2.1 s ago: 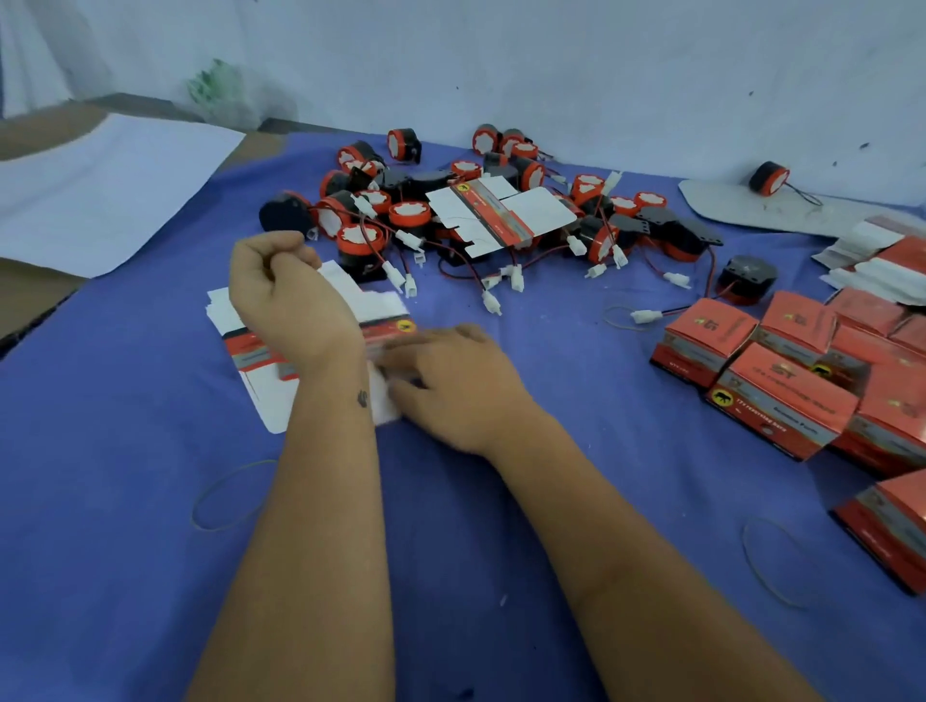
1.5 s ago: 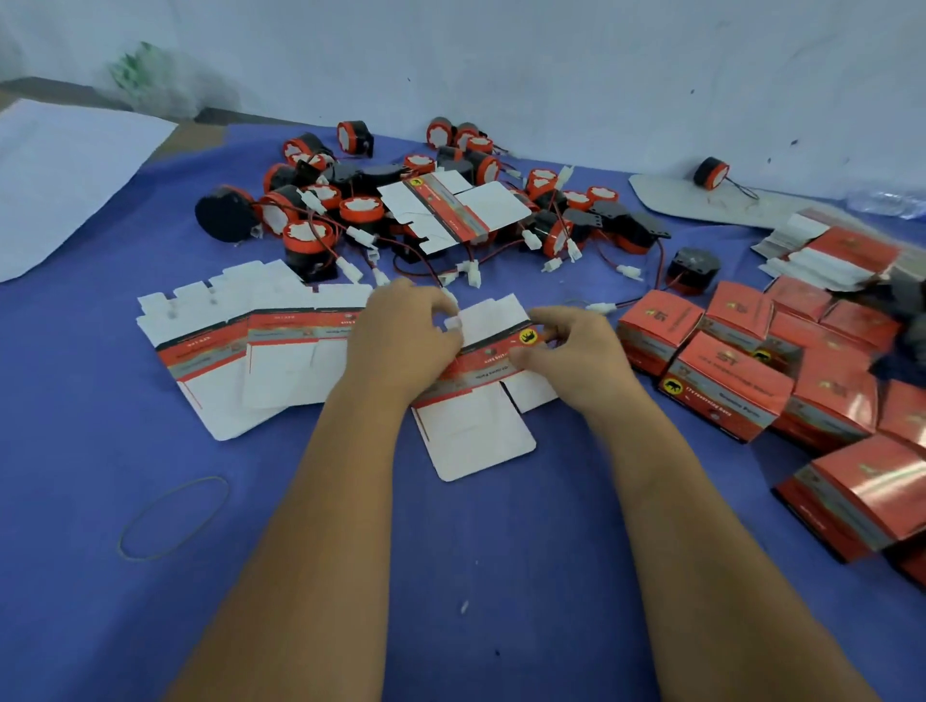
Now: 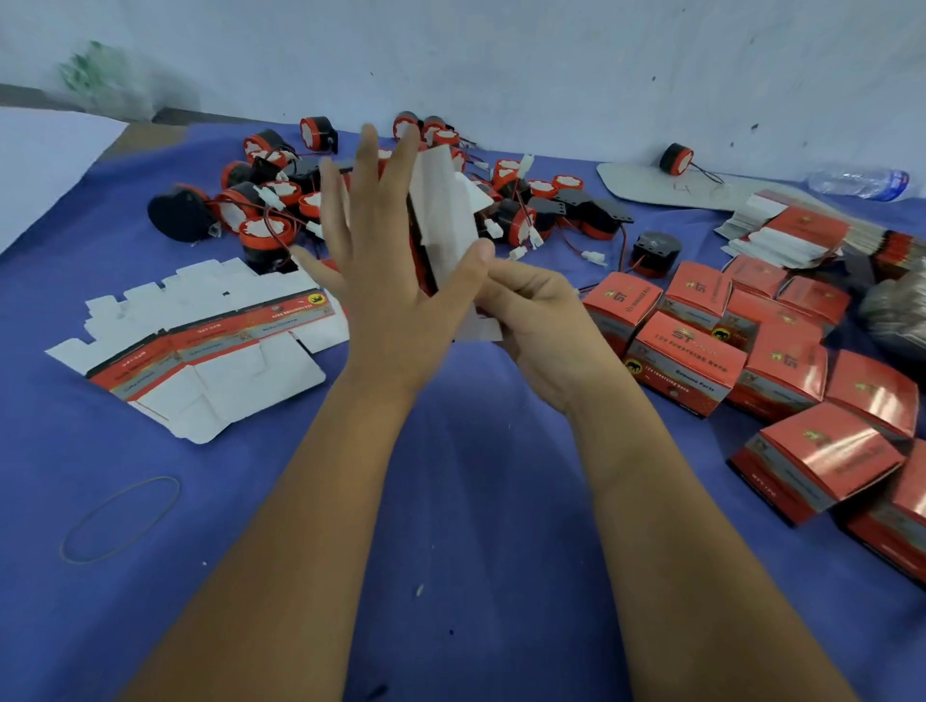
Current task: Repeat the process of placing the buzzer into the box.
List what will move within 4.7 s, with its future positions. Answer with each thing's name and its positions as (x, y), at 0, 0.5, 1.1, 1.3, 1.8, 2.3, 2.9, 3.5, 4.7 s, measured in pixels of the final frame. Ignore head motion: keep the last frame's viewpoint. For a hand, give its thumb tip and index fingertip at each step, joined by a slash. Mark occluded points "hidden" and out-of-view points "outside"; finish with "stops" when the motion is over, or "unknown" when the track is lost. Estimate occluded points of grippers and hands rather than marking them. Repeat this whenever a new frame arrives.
red and white packaging box: (441, 239) (453, 271) (516, 308) (485, 259) (470, 301) (486, 303) (482, 319) (475, 301) (327, 234)
left hand: (477, 232)/(414, 143) (479, 235)/(453, 214) (550, 350)/(540, 239) (488, 247)/(473, 198) (438, 241)/(460, 229) (475, 286)/(474, 224) (457, 262)/(483, 268) (423, 249)/(447, 265) (373, 245)/(262, 236)
right hand: (468, 276)/(443, 265) (489, 291)/(459, 283) (570, 277)/(554, 269) (563, 222)/(529, 211) (492, 301)/(483, 265) (502, 268)/(485, 260) (512, 284)/(482, 268) (518, 256)/(489, 275) (482, 290)/(487, 265)

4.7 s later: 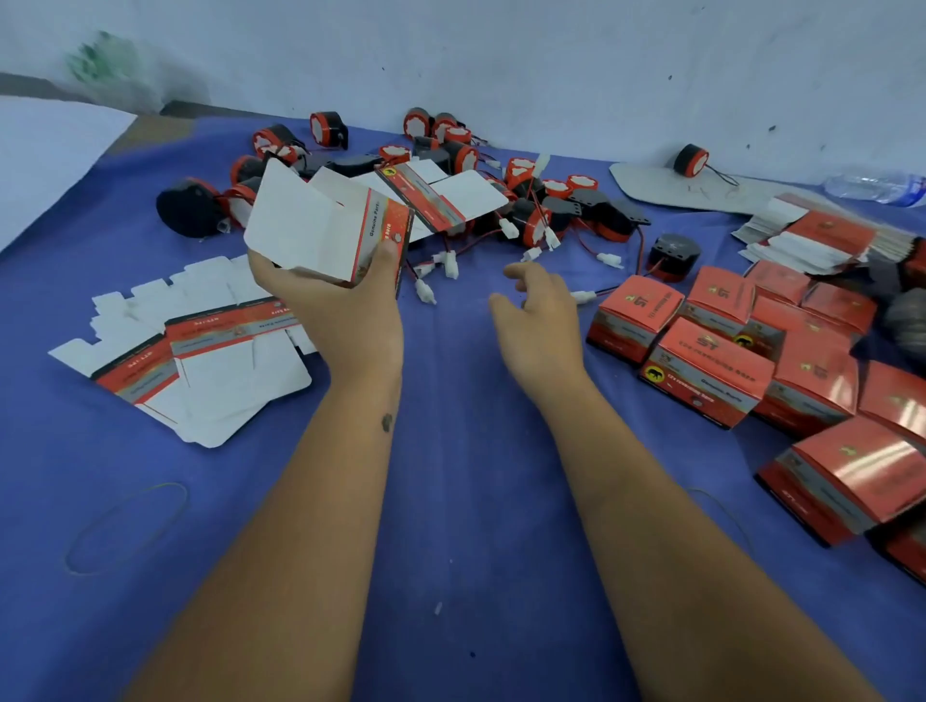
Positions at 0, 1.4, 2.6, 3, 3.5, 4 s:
red and white packaging box: (340, 232) (378, 242) (464, 278) (473, 290) (493, 316) (487, 331)
red and black wired buzzer: hidden (493, 306) (466, 292) (461, 308) (474, 317) (479, 330)
left hand: (388, 244)/(274, 233) (410, 258)/(315, 237) (468, 337)/(451, 261) (481, 341)/(459, 271) (491, 353)/(479, 278) (492, 371)/(495, 293)
right hand: (497, 292)/(503, 266) (562, 309)/(579, 274) (459, 315)/(466, 250) (503, 275)/(507, 256) (558, 259)/(547, 251) (530, 277)/(520, 265)

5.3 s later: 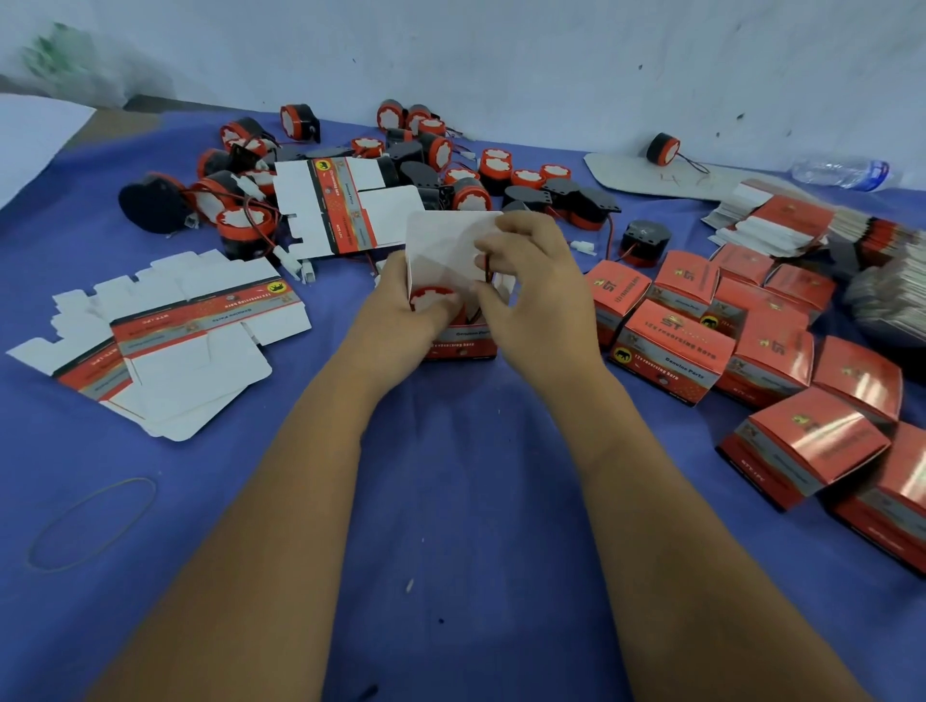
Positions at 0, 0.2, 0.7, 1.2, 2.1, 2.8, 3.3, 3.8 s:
red and white packaging box: (454, 301) (455, 301) (451, 300) (455, 299) (449, 324) (455, 325) stops
left hand: (457, 292)/(441, 253) (465, 291)/(444, 252) (445, 290)/(432, 250) (456, 295)/(451, 261) (423, 292)/(435, 279) (441, 322)/(440, 279) (440, 314)/(438, 276) (438, 286)/(436, 259)
right hand: (479, 284)/(478, 255) (469, 284)/(477, 259) (472, 295)/(467, 291) (474, 269)/(451, 266) (477, 298)/(457, 277) (488, 318)/(472, 296) (482, 307)/(477, 292) (478, 301)/(476, 284)

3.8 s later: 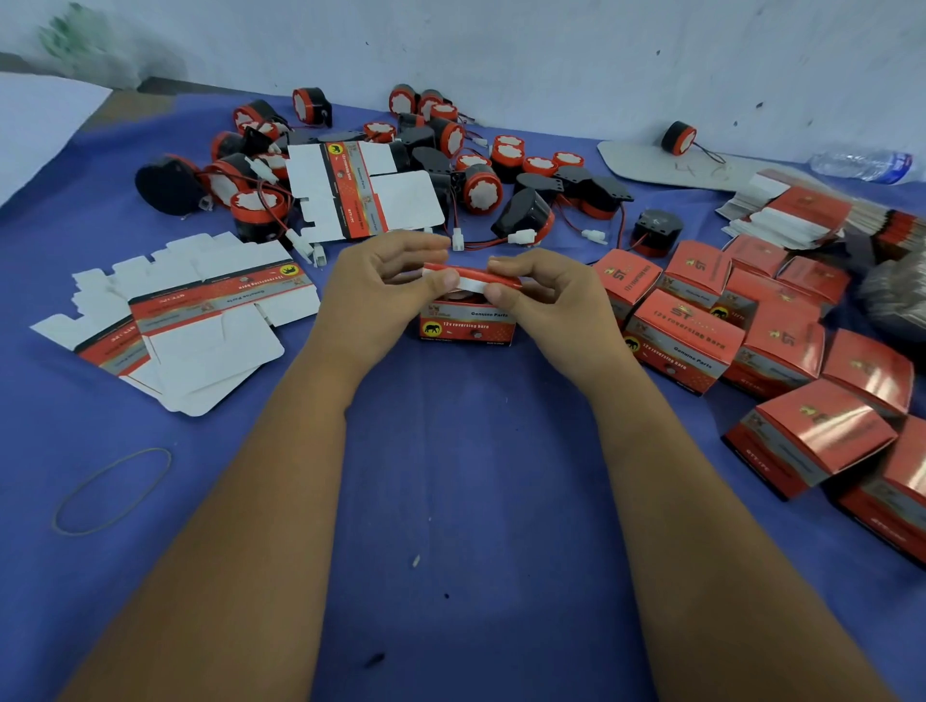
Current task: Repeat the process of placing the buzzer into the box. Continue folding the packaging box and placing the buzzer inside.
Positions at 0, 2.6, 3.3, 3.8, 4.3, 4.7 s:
red and white packaging box: (467, 305) (793, 291) stops
red and white packaging box: (220, 311) (337, 302) (467, 233) (452, 240) (470, 250) (512, 257)
left hand: (449, 271)/(447, 244) (424, 298)/(375, 293) (395, 228)/(380, 180) (388, 230)/(405, 218) (410, 233)/(428, 212) (534, 330)/(516, 320)
right hand: (488, 286)/(487, 269) (541, 254)/(564, 202) (524, 269)/(545, 211) (498, 259)/(485, 264) (514, 255)/(516, 290) (553, 253)/(545, 238)

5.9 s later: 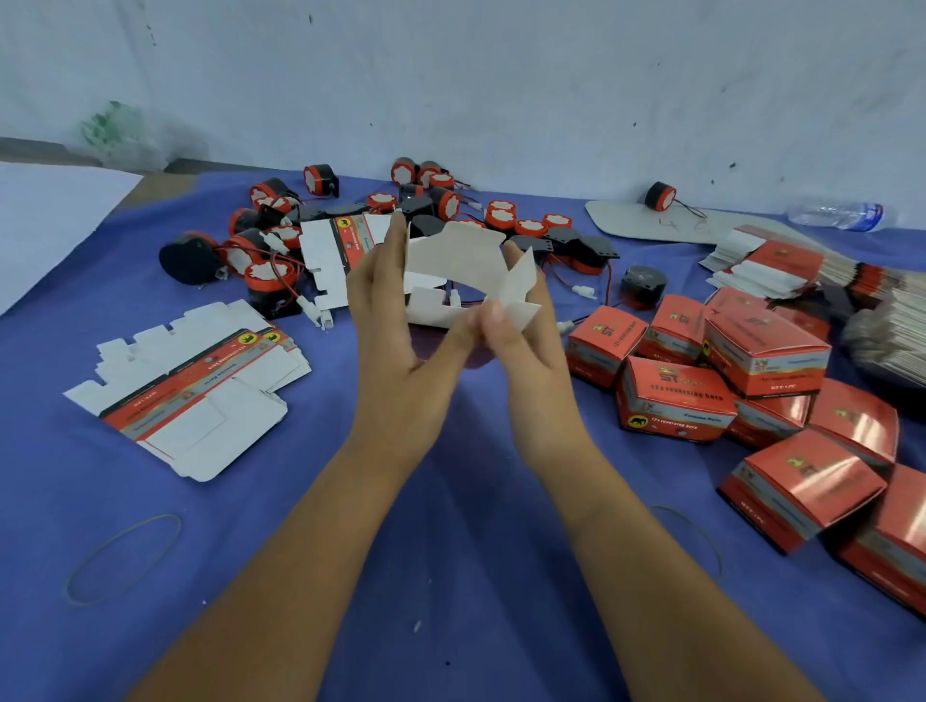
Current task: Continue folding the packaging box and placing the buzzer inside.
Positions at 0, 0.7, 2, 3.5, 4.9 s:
red and white packaging box: (466, 287) (468, 349) (476, 362) (450, 332) (416, 309)
red and black wired buzzer: (516, 276) (516, 276) (516, 276) (516, 276) (533, 238)
left hand: (469, 303)/(397, 223) (439, 316)/(442, 286) (444, 327)/(459, 318) (436, 381)/(429, 337) (444, 360)/(381, 324)
right hand: (482, 302)/(502, 250) (477, 321)/(481, 301) (495, 332)/(480, 315) (434, 363)/(454, 402) (514, 264)/(551, 236)

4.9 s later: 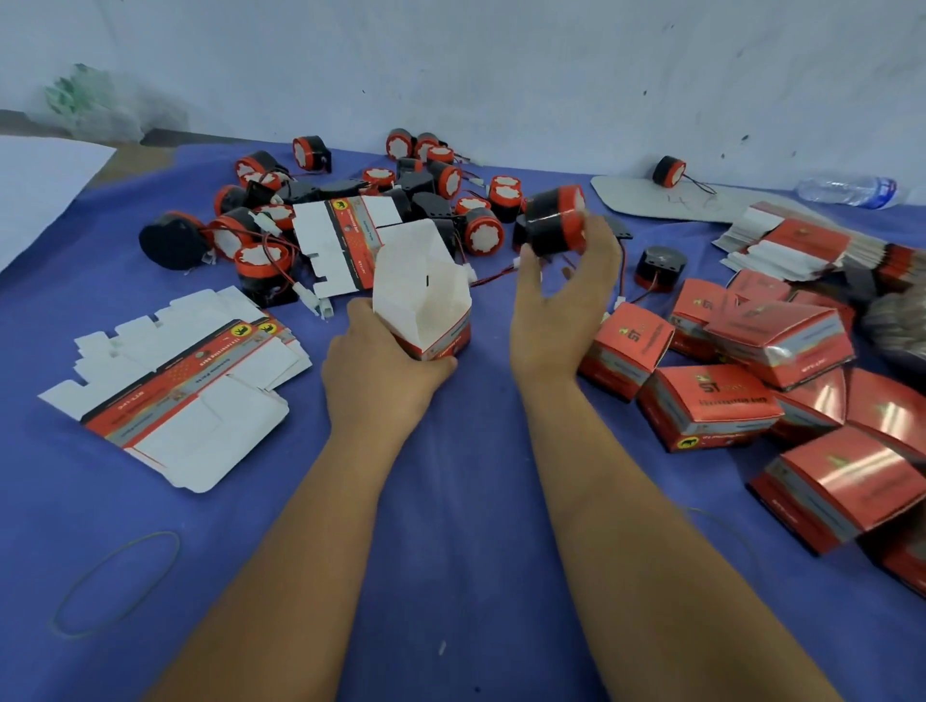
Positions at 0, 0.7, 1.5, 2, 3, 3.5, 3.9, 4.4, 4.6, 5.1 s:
red and white packaging box: (424, 297) (443, 312) (469, 362) (454, 337) (477, 361) (478, 343) stops
red and black wired buzzer: (554, 220) (430, 344) (459, 367) (459, 366) (458, 363) (450, 346) stops
left hand: (455, 352)/(386, 313) (463, 360)/(427, 297) (471, 331)/(461, 310) (449, 328)/(431, 345) (526, 376)/(488, 324) (467, 339)/(464, 294) (457, 332)/(445, 296) (473, 336)/(452, 307) (467, 330)/(439, 296) (464, 333)/(444, 304)
right hand: (531, 247)/(572, 217) (445, 359)/(422, 334) (561, 274)/(548, 271) (456, 345)/(435, 340) (482, 326)/(454, 328) (489, 314)/(481, 285) (493, 318)/(495, 272) (497, 328)/(490, 301) (489, 341)/(484, 330) (479, 347)/(480, 281)

